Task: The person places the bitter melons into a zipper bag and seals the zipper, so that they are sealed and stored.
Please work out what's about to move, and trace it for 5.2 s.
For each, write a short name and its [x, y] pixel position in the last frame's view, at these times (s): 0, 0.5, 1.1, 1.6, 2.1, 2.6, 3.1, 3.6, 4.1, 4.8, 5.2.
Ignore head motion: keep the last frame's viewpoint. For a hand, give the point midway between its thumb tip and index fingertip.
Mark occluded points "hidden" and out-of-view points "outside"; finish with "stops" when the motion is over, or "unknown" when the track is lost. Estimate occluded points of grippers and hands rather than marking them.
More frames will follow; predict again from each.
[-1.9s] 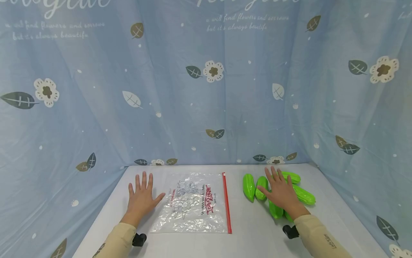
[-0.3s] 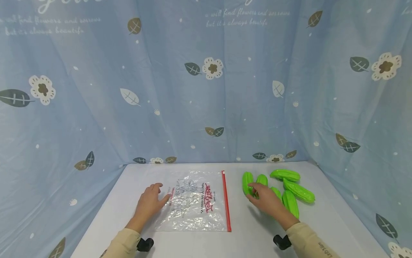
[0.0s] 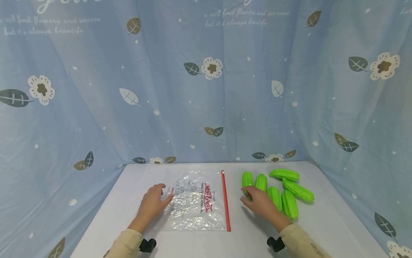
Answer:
left hand: [166, 193] [173, 193] [180, 196] [186, 197] [198, 198] [206, 197] [211, 196] [215, 196] [221, 193] stops
right hand: [241, 197] [233, 201] [227, 199] stops

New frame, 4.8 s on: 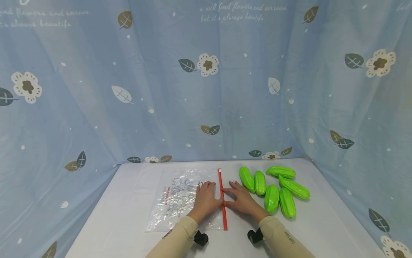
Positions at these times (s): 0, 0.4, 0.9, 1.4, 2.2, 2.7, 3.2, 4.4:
left hand: [218, 192] [217, 193] [216, 196] [217, 195] [206, 187] [205, 188] stops

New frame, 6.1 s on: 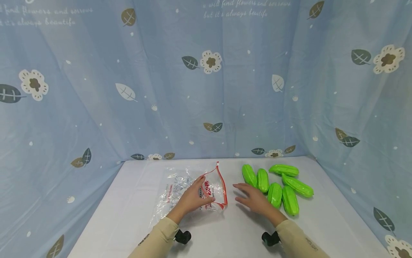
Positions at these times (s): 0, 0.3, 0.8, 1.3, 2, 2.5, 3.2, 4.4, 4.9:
green bitter melon: [250, 177] [250, 177] [250, 177] [250, 177] [250, 177] [250, 178] [246, 185] [245, 195] [244, 195]
right hand: [234, 194] [238, 192] [244, 184] [249, 176] [247, 176] [246, 178] [244, 185] [241, 196] [240, 195]

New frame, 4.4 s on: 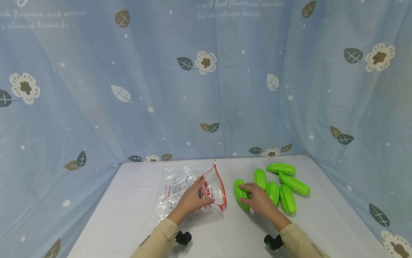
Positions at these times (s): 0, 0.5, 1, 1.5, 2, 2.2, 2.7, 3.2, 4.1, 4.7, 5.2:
green bitter melon: [242, 194] [241, 194] [240, 193] [240, 192] [240, 193] [240, 193] [238, 191] [232, 190] [224, 191] [221, 191] [220, 192]
right hand: [238, 196] [237, 195] [237, 194] [237, 194] [237, 193] [237, 193] [235, 192] [229, 192] [221, 194] stops

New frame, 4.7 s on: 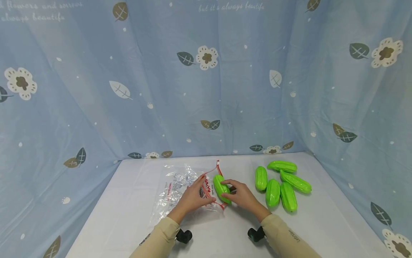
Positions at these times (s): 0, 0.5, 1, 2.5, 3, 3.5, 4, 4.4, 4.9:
green bitter melon: [222, 189] [221, 190] [220, 189] [214, 190] stops
right hand: [219, 191] [219, 191] [218, 190] [213, 189] [212, 190] [212, 190] [218, 189] [228, 186] [243, 181]

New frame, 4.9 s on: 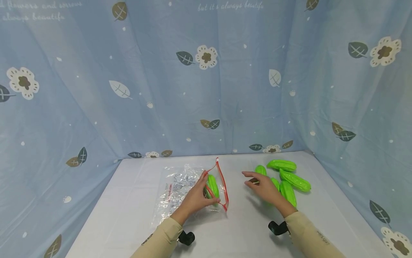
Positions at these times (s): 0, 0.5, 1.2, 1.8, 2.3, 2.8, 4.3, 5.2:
green bitter melon: [261, 176] [261, 176] [260, 178] [254, 179] [249, 182] [245, 186] [236, 191] [237, 190]
right hand: [243, 179] [256, 174] [259, 176] [252, 179] [247, 182] [242, 186] [234, 192] [235, 191]

